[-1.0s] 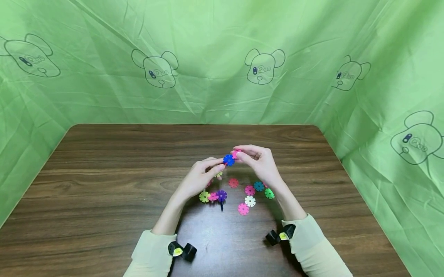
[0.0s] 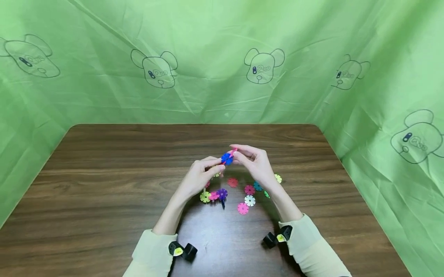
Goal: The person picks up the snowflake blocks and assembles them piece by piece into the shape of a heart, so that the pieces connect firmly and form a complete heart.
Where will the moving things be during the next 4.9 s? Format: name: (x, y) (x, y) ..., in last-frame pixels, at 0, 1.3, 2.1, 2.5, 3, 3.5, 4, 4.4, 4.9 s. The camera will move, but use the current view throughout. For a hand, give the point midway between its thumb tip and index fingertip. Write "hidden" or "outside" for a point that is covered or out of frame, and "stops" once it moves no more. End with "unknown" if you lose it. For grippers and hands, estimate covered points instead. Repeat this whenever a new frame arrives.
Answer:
brown snowflake block: hidden (267, 171) (266, 169) (260, 161) (250, 150) (245, 149) (242, 150) stops
right hand: (232, 149) (263, 166) (266, 169) (260, 159) (251, 147) (246, 146) (243, 148) (242, 149) (243, 145)

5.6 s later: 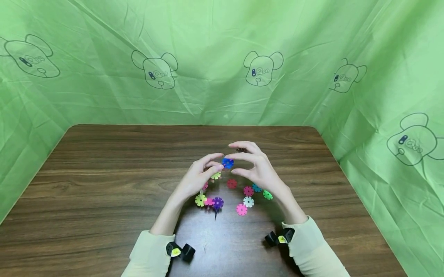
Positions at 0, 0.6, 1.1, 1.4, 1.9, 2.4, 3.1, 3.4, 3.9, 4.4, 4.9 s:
multicolored snowflake block chain: (215, 177) (217, 178) (219, 170) (221, 162) (222, 157) (220, 161) (218, 166) (217, 165) stops
pink snowflake block: hidden hidden (246, 158) (245, 156) hidden hidden (238, 170) (237, 169) (236, 168) stops
left hand: (222, 161) (223, 161) (216, 152) (211, 147) (214, 150) (211, 151) (211, 154) (210, 154) (207, 151) stops
right hand: (228, 166) (226, 169) (231, 161) (234, 157) (237, 156) (235, 163) (232, 167) (234, 163) (231, 176) (228, 183) (227, 186)

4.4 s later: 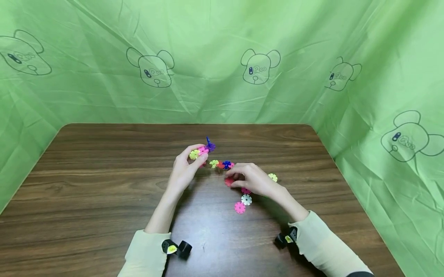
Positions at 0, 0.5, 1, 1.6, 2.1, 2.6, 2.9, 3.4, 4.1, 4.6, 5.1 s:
red snowflake block: (229, 181) (229, 182) (232, 183) (232, 157) (223, 142) (215, 144) (215, 145) (212, 147) (210, 151) stops
left hand: (204, 150) (204, 151) (205, 150) (210, 151) (213, 153) (214, 154) (215, 154) (214, 157) stops
right hand: (226, 182) (226, 184) (228, 186) (229, 157) (222, 141) (214, 143) (213, 143) (210, 145) (209, 149) (209, 151) (221, 148)

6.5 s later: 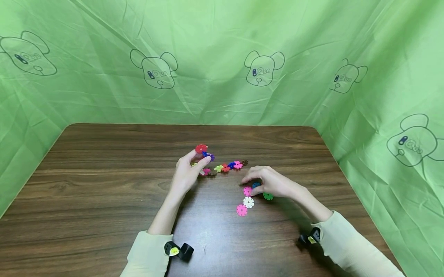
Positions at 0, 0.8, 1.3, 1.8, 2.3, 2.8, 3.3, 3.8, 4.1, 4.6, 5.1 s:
red snowflake block: (201, 148) (199, 149) (200, 150) (203, 153) stops
pink snowflake block: (248, 192) (248, 190) (241, 173) (229, 162) (220, 154) (218, 153) (216, 154) (215, 155) (214, 154) (213, 151) (213, 151)
right hand: (244, 191) (246, 194) (237, 176) (226, 162) (217, 153) (214, 153) (212, 154) (210, 154) (210, 152) (224, 156) (241, 169)

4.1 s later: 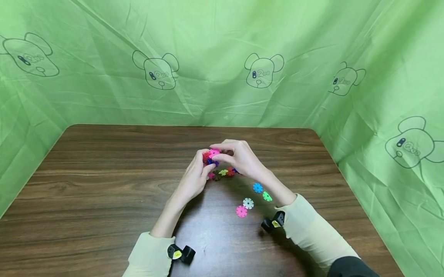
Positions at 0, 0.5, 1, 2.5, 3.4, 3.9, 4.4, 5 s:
light blue snowflake block: (257, 188) (257, 188) (257, 188) (256, 186) (243, 161) (230, 149) (224, 148) (220, 150)
right hand: (210, 152) (224, 157) (240, 170) (255, 189) (241, 161) (228, 148) (223, 146) (218, 149)

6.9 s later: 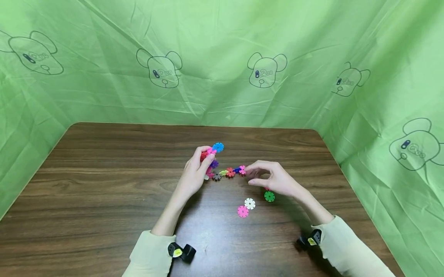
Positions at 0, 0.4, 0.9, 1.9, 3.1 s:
white snowflake block: (250, 204) (250, 204) (249, 203) (249, 184) (231, 150)
right hand: (246, 178) (244, 192) (245, 205) (245, 187) (229, 151)

